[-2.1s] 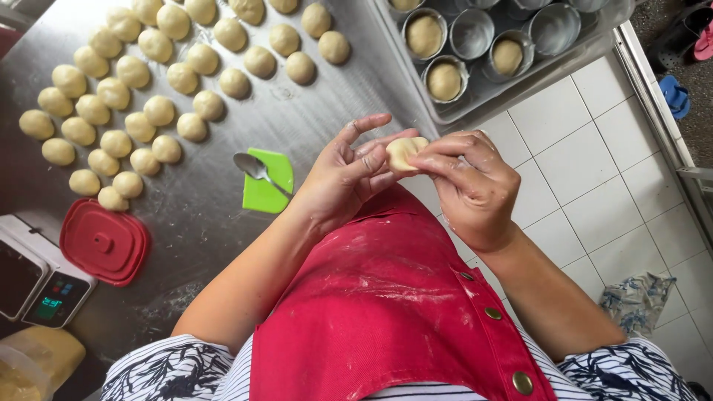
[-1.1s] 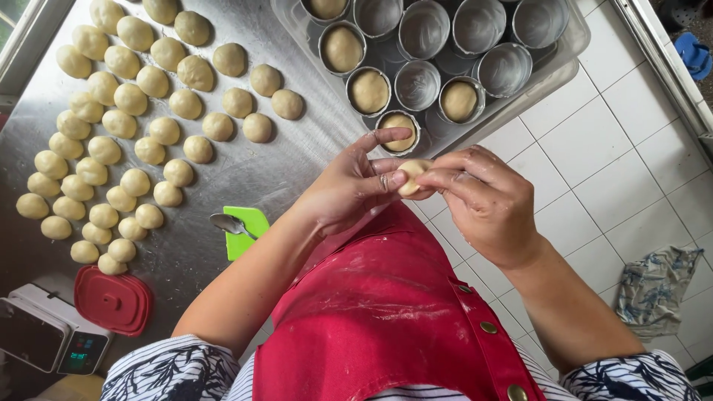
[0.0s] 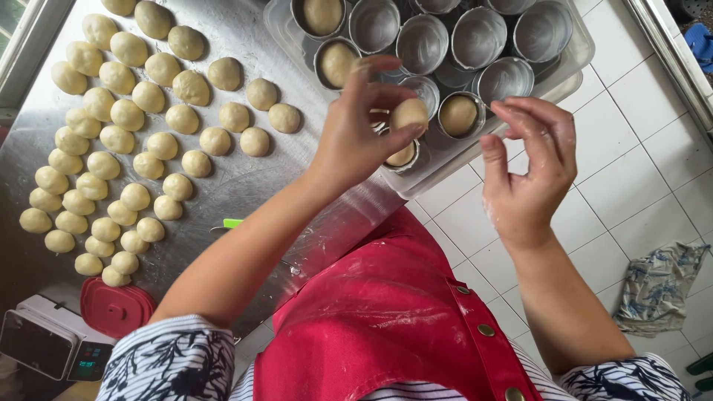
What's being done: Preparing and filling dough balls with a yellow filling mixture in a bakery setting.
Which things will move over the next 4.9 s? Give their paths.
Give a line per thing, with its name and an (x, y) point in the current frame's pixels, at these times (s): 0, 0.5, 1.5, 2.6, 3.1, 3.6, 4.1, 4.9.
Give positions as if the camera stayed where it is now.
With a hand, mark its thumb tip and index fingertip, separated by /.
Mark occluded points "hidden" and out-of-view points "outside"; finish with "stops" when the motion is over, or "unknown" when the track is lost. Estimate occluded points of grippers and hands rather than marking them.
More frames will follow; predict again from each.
pale dough ball: (409, 116) (392, 127) (361, 149) (361, 149) hidden hidden hidden hidden
pale dough ball: hidden hidden hidden (147, 180) (197, 248) (199, 232) (214, 230) (223, 233)
left hand: (417, 129)/(392, 63) (418, 113)/(446, 70) (250, 96)/(237, 57) (133, 214)/(71, 167) (215, 294)/(189, 281) (228, 260)/(191, 230) (240, 260)/(200, 232) (244, 277)/(207, 249)
right hand: (475, 135)/(490, 115) (452, 137)/(442, 125) (474, 158)/(454, 146) (299, 231)/(275, 232) (237, 269)/(209, 252) (235, 255)/(204, 221) (241, 260)/(219, 221) (254, 260)/(230, 233)

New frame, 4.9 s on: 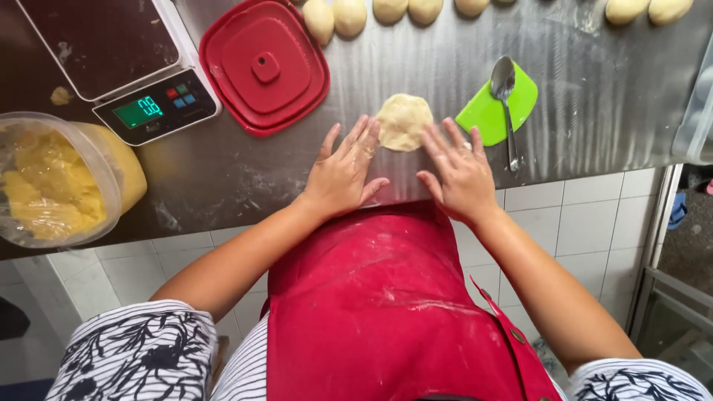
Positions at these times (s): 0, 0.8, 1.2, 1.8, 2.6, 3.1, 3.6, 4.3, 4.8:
pale dough ball: (403, 121) (415, 114) (385, 120) (390, 84) stops
metal spoon: (507, 106) (507, 106) (507, 106) (507, 106) (39, 107) outside outside outside outside
plastic tub of yellow filling: (65, 178) (65, 178) (65, 178) (65, 178) outside outside outside (2, 168) (24, 157)
left hand: (390, 180)/(380, 123) (416, 132)/(412, 72) (385, 190)/(374, 139) (361, 188)/(351, 146) outside (0, 202)/outside outside (1, 190)/outside (0, 189)/outside
right hand: (415, 173)/(421, 131) (416, 136)/(434, 83) (396, 185)/(401, 133) (449, 146)/(458, 117) (143, 73)/(115, 74) outside outside/(15, 152) (1, 151)/(11, 149) outside

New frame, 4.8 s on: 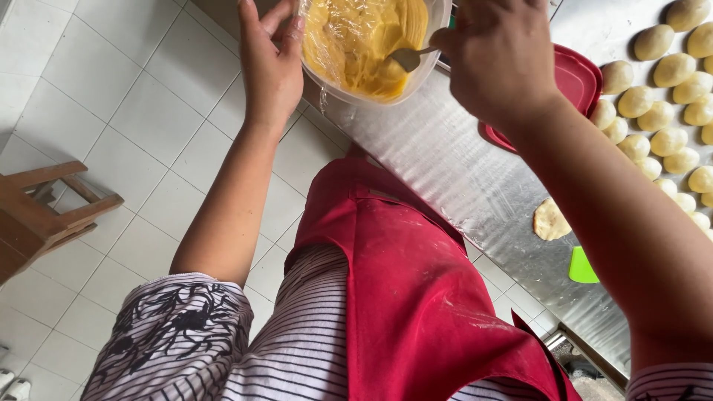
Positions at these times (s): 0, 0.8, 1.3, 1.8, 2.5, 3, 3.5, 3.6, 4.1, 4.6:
pale dough ball: (550, 219) (550, 219) (550, 219) (550, 219) (550, 219) (550, 219) (538, 248) (538, 246) (557, 250) (551, 256)
metal spoon: (426, 51) (542, 123) (634, 302) (640, 312) (646, 317) (625, 314) (656, 336) stops
plastic tub of yellow filling: (368, 40) (370, 60) stops
left hand: (299, 21)/outside (393, 120)/(373, 52) (531, 299)/(574, 275) (517, 283)/(562, 268) (525, 289)/(569, 279) (531, 252)/(585, 241) (534, 246)/(579, 222) (534, 246)/(575, 218) (548, 266)/(564, 228) (552, 254)/(622, 253)
right hand: (444, 52)/(440, 50) (549, 133)/(541, 123) (596, 306)/(594, 301) (588, 303)/(585, 300) (594, 310)/(594, 306) (584, 317)/(586, 315) (547, 266)/(556, 269) (546, 266)/(553, 270) (561, 272)/(574, 271) (567, 276)/(574, 274)

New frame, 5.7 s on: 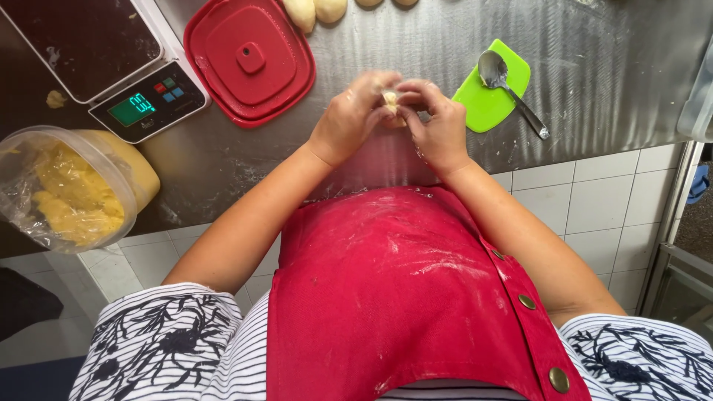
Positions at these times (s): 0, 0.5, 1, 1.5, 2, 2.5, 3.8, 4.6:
pale dough ball: (391, 107) (390, 115) (395, 112) (388, 117) (392, 121) (398, 117) (401, 124) (413, 105)
left hand: (390, 108)/(397, 70) (380, 111)/(384, 74) (398, 122)/(403, 83) (389, 123)/(397, 70) (390, 122)/(395, 87) (390, 127)/(400, 89) (403, 137)/(396, 82) (390, 88)/(378, 50)
right hand: (401, 104)/(404, 90) (409, 123)/(421, 88) (404, 123)/(405, 113) (400, 122)/(404, 100) (402, 122)/(403, 114) (401, 126)/(403, 115) (412, 136)/(423, 96) (428, 115)/(428, 107)

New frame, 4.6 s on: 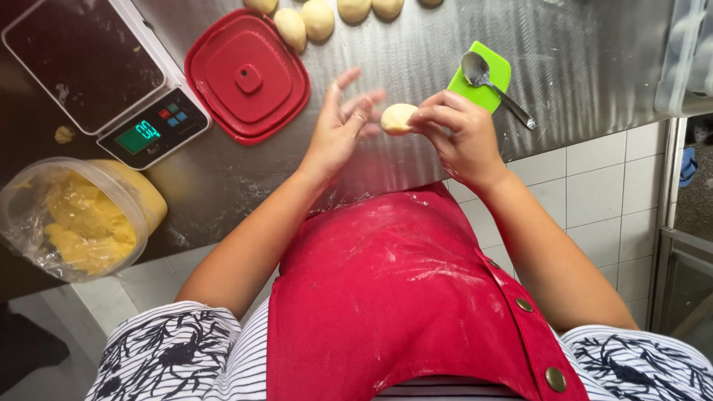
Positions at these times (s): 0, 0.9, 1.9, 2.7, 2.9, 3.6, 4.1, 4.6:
pale dough ball: (399, 118) (664, 181) outside hidden hidden outside stops
left hand: (378, 103)/(364, 68) (654, 186)/(646, 103) outside outside outside (671, 25)/outside outside unknown
right hand: (415, 126)/(414, 119) (681, 196)/outside outside outside outside outside (673, 154)/(678, 138) (668, 3)/outside

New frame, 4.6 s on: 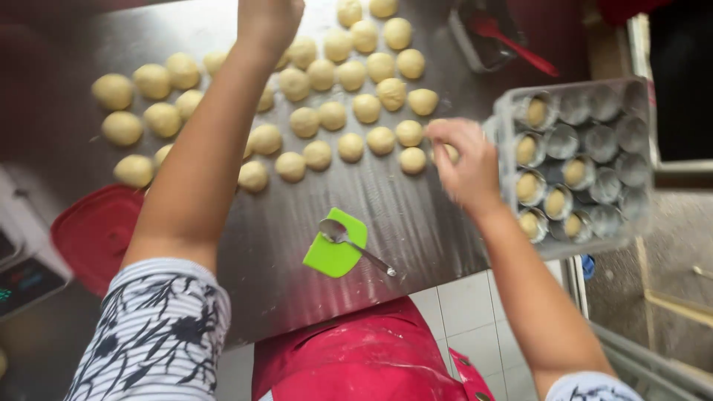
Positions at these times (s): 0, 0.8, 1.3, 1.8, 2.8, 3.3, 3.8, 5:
pale dough ball: hidden hidden (190, 260) (145, 298) (158, 271) (167, 266) (181, 265) (181, 283)
right hand: (438, 143)/(429, 133) (313, 83)/(306, 74) unknown

